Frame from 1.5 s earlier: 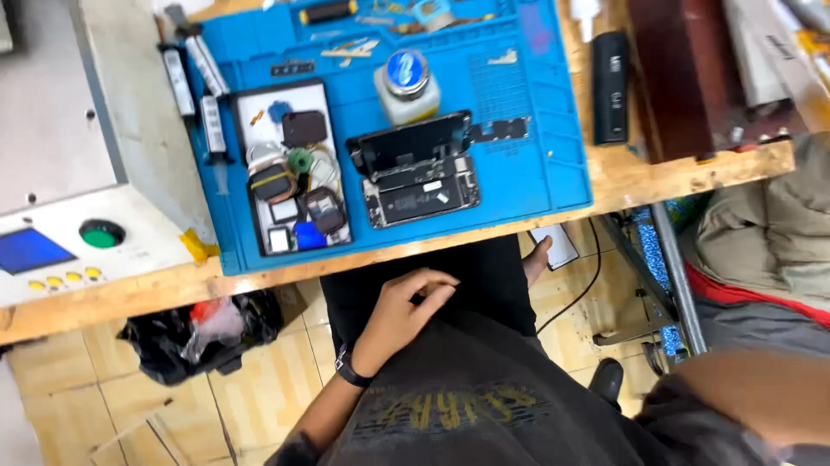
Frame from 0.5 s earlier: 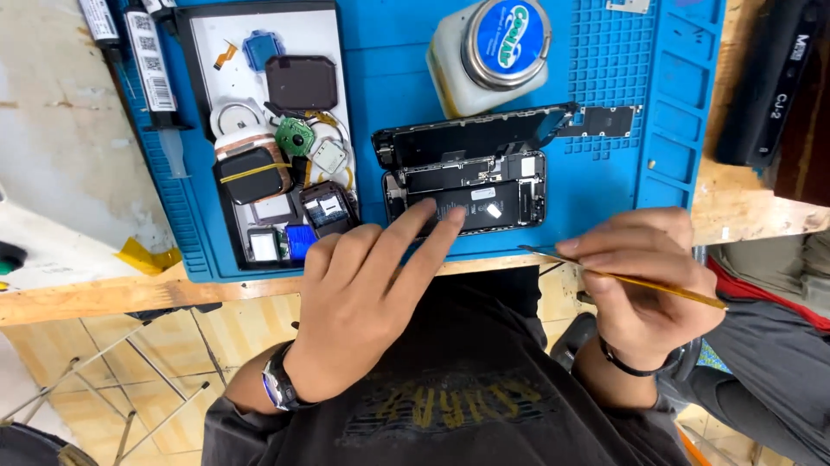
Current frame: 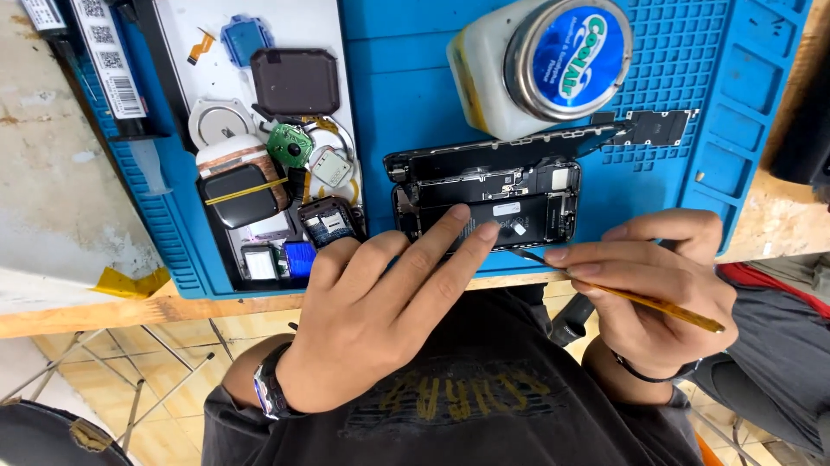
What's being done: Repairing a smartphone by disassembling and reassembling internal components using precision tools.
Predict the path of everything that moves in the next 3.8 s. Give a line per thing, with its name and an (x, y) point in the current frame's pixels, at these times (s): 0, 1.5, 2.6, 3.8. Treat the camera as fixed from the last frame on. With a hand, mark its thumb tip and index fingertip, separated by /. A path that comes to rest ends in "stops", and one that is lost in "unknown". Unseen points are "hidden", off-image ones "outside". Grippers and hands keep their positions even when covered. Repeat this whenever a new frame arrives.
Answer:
yellow-handled metal pry tool: (616, 291) (566, 313) (515, 342) (500, 319)
left hand: (457, 250)/(486, 220) (451, 241)/(482, 211) (461, 255)/(488, 218) (485, 250)/(485, 240)
right hand: (582, 271)/(576, 272) (542, 292)/(535, 280) (503, 312)/(506, 293) (503, 300)/(485, 277)

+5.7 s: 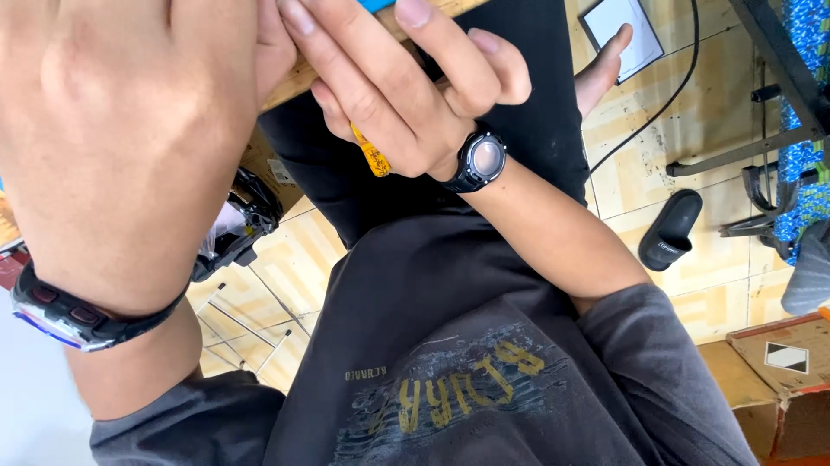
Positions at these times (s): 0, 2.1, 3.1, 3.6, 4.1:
left hand: outside/(200, 23) outside outside outside outside
right hand: (333, 102)/(307, 24) (327, 99)/(294, 12) (323, 90)/(288, 12) stops

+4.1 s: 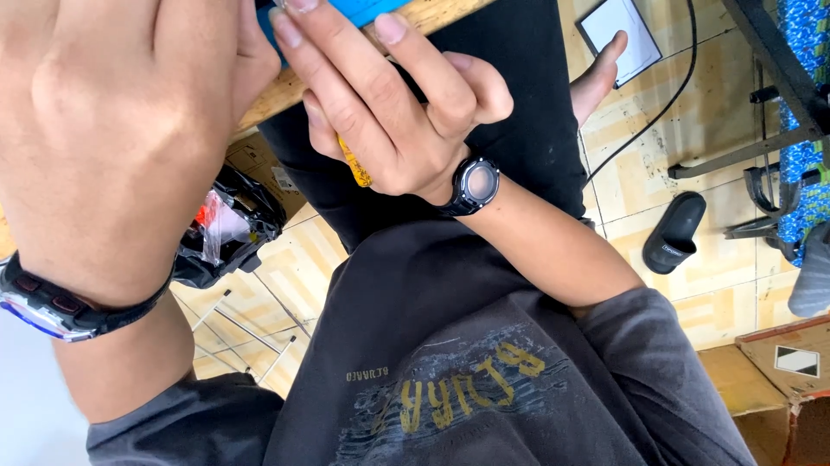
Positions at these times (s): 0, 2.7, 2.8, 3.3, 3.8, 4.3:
yellow-handled metal pry tool: (340, 137) (325, 131) (318, 126) outside outside outside
right hand: (322, 107)/(287, 30) (298, 124)/(273, 37) (300, 165)/(274, 54) outside outside outside

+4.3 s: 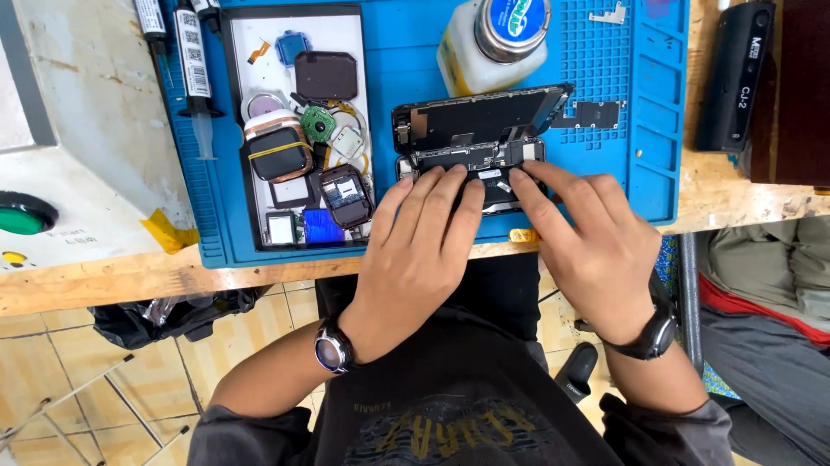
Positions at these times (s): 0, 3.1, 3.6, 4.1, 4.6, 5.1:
left hand: (464, 201)/(475, 186) (371, 276)/(354, 281) (382, 243)/(292, 234) (457, 241)/(441, 221) (466, 229)/(443, 198) (464, 226)/(442, 187)

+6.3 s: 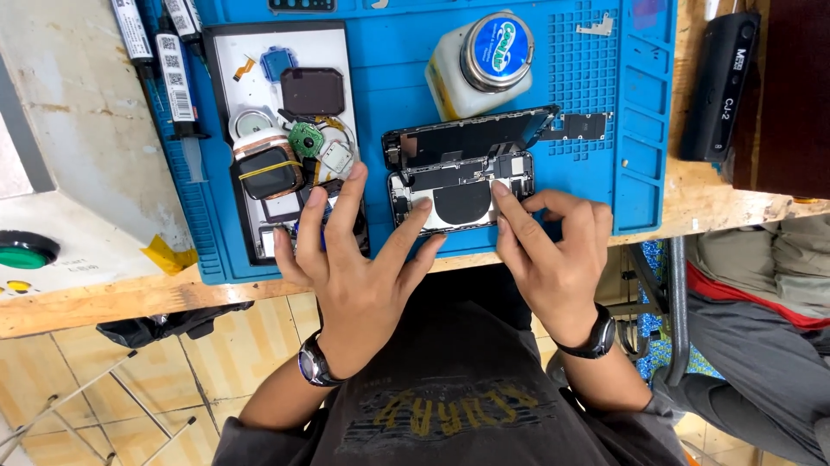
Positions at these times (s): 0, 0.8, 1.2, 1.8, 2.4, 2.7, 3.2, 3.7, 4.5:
black electric rotary tool with metal tip: (717, 87) (717, 87) (716, 80) (601, 339) (569, 304) (572, 307) (580, 306) stops
left hand: (447, 233)/(426, 207) (524, 228)/(519, 195) (512, 232)/(516, 219) (495, 268)/(502, 229) (492, 269)/(511, 217) stops
right hand: (505, 209)/(498, 186) (583, 226)/(589, 209) (695, 107)/(766, 74) (578, 341)/(597, 288) (552, 292)/(541, 228) stops

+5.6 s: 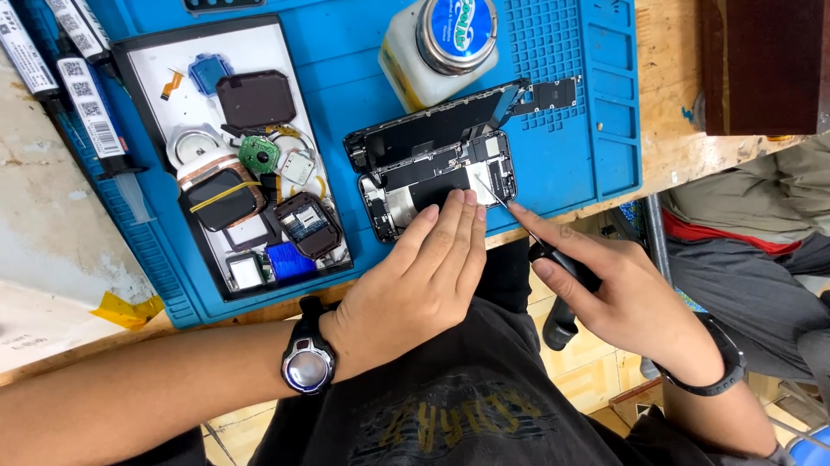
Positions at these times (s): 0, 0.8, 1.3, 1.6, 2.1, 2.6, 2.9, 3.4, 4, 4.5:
black electric rotary tool with metal tip: (568, 274) (569, 269) (568, 271) (564, 273) (561, 276) (557, 294) (567, 307) (568, 284) (570, 273) (570, 273)
right hand: (538, 268)/(516, 208) (535, 264)/(510, 206) (534, 269)/(513, 207) (532, 269)/(511, 208) (531, 275)/(512, 210) (527, 283)/(510, 211) (538, 293)/(522, 215) (535, 279)/(515, 212) (536, 267)/(516, 197) (537, 268)/(515, 200)

